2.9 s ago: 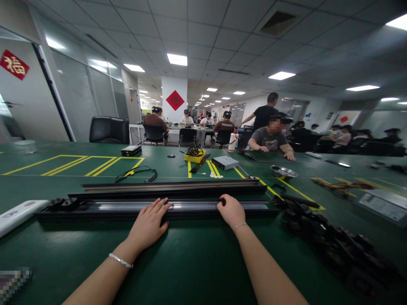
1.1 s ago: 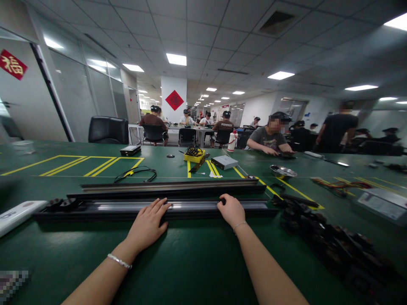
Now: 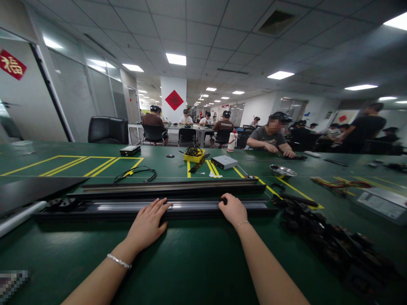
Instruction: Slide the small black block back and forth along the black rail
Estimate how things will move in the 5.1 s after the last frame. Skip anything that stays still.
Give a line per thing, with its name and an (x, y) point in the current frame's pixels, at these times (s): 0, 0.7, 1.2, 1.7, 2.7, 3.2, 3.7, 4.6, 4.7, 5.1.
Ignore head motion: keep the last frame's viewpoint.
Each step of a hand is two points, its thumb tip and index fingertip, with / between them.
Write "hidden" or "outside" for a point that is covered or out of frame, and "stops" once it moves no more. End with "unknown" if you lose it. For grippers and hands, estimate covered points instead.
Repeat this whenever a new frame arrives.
left hand: (164, 221)/(171, 204) (164, 222)/(171, 204) (164, 221)/(171, 205) (164, 221)/(171, 205) (164, 221)/(171, 205) (182, 217)/(180, 200) (207, 214)/(204, 200) stops

